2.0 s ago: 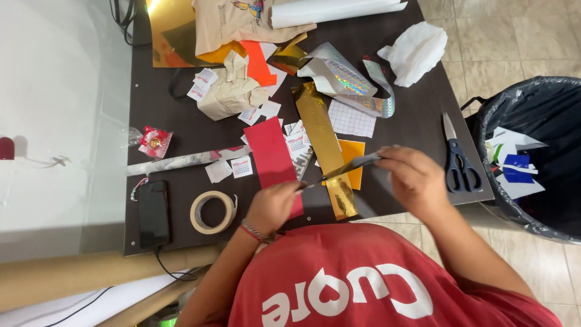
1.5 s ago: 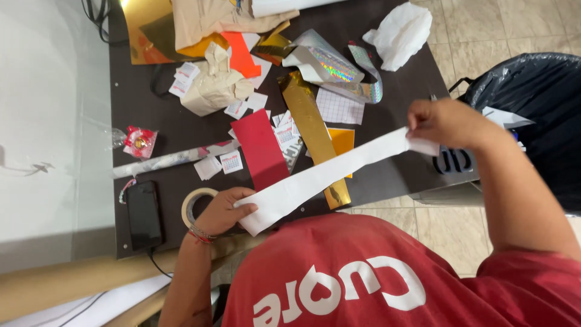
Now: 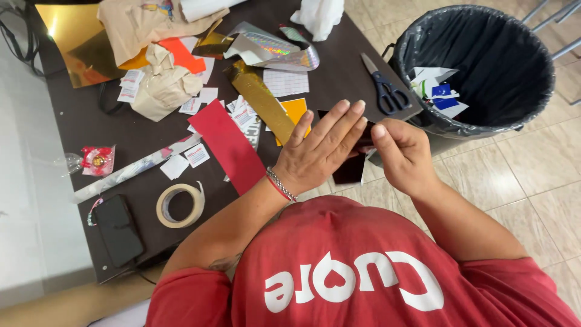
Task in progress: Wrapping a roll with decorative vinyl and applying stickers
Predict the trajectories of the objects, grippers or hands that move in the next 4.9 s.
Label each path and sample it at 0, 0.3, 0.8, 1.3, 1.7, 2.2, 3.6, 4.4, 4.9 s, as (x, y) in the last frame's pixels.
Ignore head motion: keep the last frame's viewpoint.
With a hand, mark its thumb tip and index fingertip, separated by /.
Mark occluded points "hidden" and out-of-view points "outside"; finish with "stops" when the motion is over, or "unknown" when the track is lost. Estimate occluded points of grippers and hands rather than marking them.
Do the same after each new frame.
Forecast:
black vinyl strip with white backing: (354, 156) (410, 164) (444, 194) (436, 215) (436, 219) (436, 211) (415, 208) (395, 215) (340, 175)
left hand: (354, 146)/(369, 116) (409, 171)/(409, 146) (456, 206)/(445, 165) (439, 217)/(429, 202) (446, 215)/(421, 194) (450, 219)/(440, 211) (423, 216)/(421, 196) (405, 218)/(394, 202) (344, 179)/(335, 164)
right hand: (377, 128)/(365, 146) (428, 156)/(428, 155) (451, 196)/(459, 186) (456, 209)/(458, 208) (444, 212)/(448, 207) (439, 217)/(438, 201) (419, 233)/(401, 216) (404, 232)/(400, 206) (344, 197)/(346, 191)

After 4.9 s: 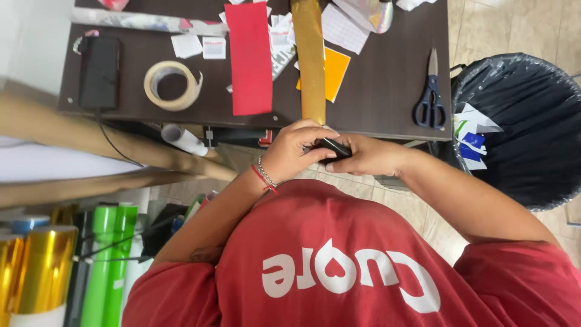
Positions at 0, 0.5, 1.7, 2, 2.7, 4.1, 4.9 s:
black vinyl strip with white backing: (333, 148) (294, 99) (280, 78) (285, 77) (283, 90) (254, 110) (189, 125)
left hand: (335, 154)/(336, 135) (285, 103)/(285, 83) (276, 81)/(266, 50) (277, 84)/(264, 50) (277, 95)/(266, 60) (252, 119)/(231, 95) (192, 129)/(180, 120)
right hand: (324, 171)/(329, 166) (292, 121)/(295, 94) (298, 73)/(292, 72) (305, 66)/(301, 77) (301, 79)/(291, 72) (263, 118)/(253, 96) (207, 103)/(190, 79)

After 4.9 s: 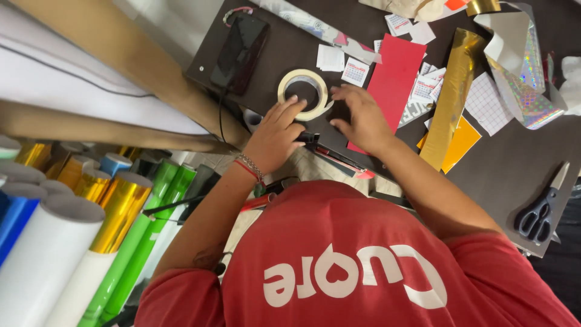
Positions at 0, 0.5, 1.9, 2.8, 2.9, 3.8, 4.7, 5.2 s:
black vinyl strip with white backing: (307, 138) (299, 137) (322, 136) (333, 157) (335, 169) (341, 311) outside outside
masking tape roll: (302, 94) (294, 98) (303, 103) (301, 108) (301, 108) hidden hidden hidden
piece of masking tape: hidden hidden (332, 130) (349, 172) (347, 179) (341, 310) outside outside
left hand: (308, 144)/(301, 129) (293, 140)/(293, 124) (317, 143)/(318, 131) (338, 175)/(337, 139) (340, 182)/(340, 146) (328, 318)/(337, 309) outside (206, 313)/outside
right hand: (333, 123)/(334, 98) (336, 122)/(337, 109) (349, 133)/(349, 131) (345, 189)/(370, 160) (345, 195)/(371, 172) (338, 324)/(351, 302) outside outside

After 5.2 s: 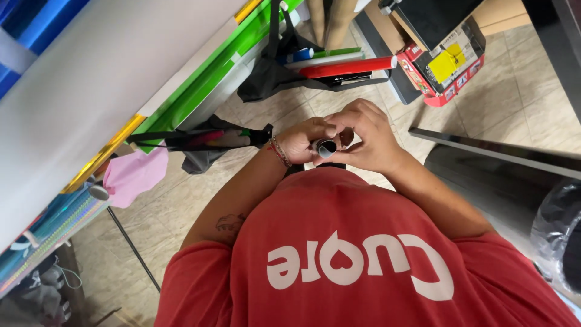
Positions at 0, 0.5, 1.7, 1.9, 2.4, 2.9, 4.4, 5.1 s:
black vinyl strip with white backing: (325, 147) (342, 125) (372, 133) (376, 136) (381, 138) (316, 104) hidden hidden
piece of masking tape: (336, 147) (339, 124) (368, 128) (373, 132) (387, 133) (318, 103) hidden hidden
left hand: (338, 130)/(331, 149) (334, 103)/(351, 108) (356, 123)/(362, 123) (361, 125)/(367, 128) (348, 133)/(351, 136) (281, 122)/(278, 117) (571, 54)/outside outside
right hand: (314, 156)/(329, 119) (333, 135)/(344, 117) (392, 124)/(369, 116) (396, 137)/(376, 120) (392, 143)/(389, 123) (318, 113)/(317, 95) outside outside

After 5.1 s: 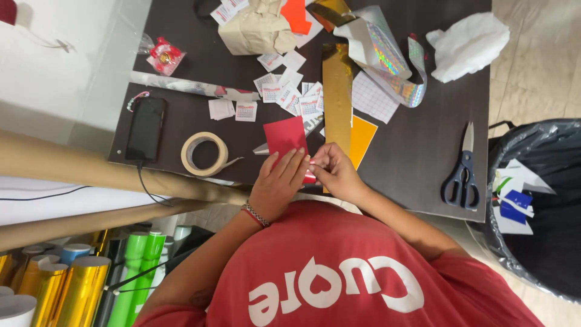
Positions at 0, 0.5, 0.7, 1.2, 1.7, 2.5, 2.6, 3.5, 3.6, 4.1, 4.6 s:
red vinyl strip: (288, 143) (267, 142) (271, 140) (275, 135) (278, 133) (281, 139) (274, 135) (279, 165) (280, 159) (278, 155) (272, 162)
left hand: (305, 181)/(309, 158) (291, 179)/(286, 158) (292, 173)/(285, 158) (291, 176)/(289, 145) (294, 170)/(293, 135) (287, 161)/(291, 124) (287, 148)/(294, 128) (289, 166)/(288, 130) (287, 164)/(285, 126) (284, 156)/(277, 133) (282, 162)/(275, 149)
right hand: (311, 168)/(316, 157) (298, 179)/(294, 167) (303, 175)/(301, 163) (299, 160)/(299, 158) (297, 154)/(298, 150) (298, 157)/(299, 152) (289, 164)/(299, 158) (295, 151)/(293, 141) (292, 161)/(294, 150) (295, 152)/(293, 138) (286, 151)/(286, 147)

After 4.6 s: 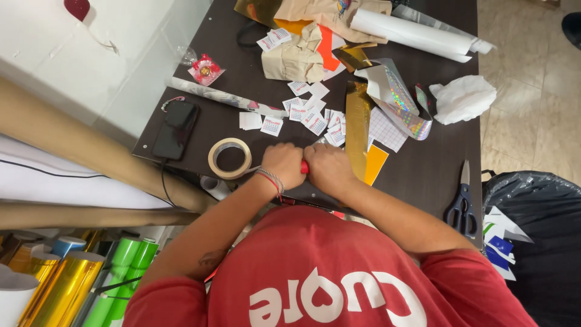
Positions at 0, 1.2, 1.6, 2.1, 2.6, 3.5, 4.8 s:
red vinyl strip: (304, 167) (309, 161) (303, 168) (275, 195) (236, 190) (253, 164) (302, 198)
masking tape roll: (229, 158) (229, 158) (229, 158) (229, 158) (230, 162) (240, 145) (236, 173)
piece of masking tape: hidden hidden hidden hidden hidden (272, 168) (306, 206)
left hand: (303, 174)/(298, 162) (311, 173)/(303, 165) (320, 184)/(314, 178) (290, 199)/(288, 206) (232, 184)/(235, 173) (251, 169)/(253, 155) (313, 214)/(297, 172)
right hand: (312, 163)/(312, 159) (316, 171)/(307, 150) (306, 158)/(294, 143) (279, 181)/(264, 171) (257, 174)/(257, 171) (275, 171)/(278, 171) (306, 210)/(308, 153)

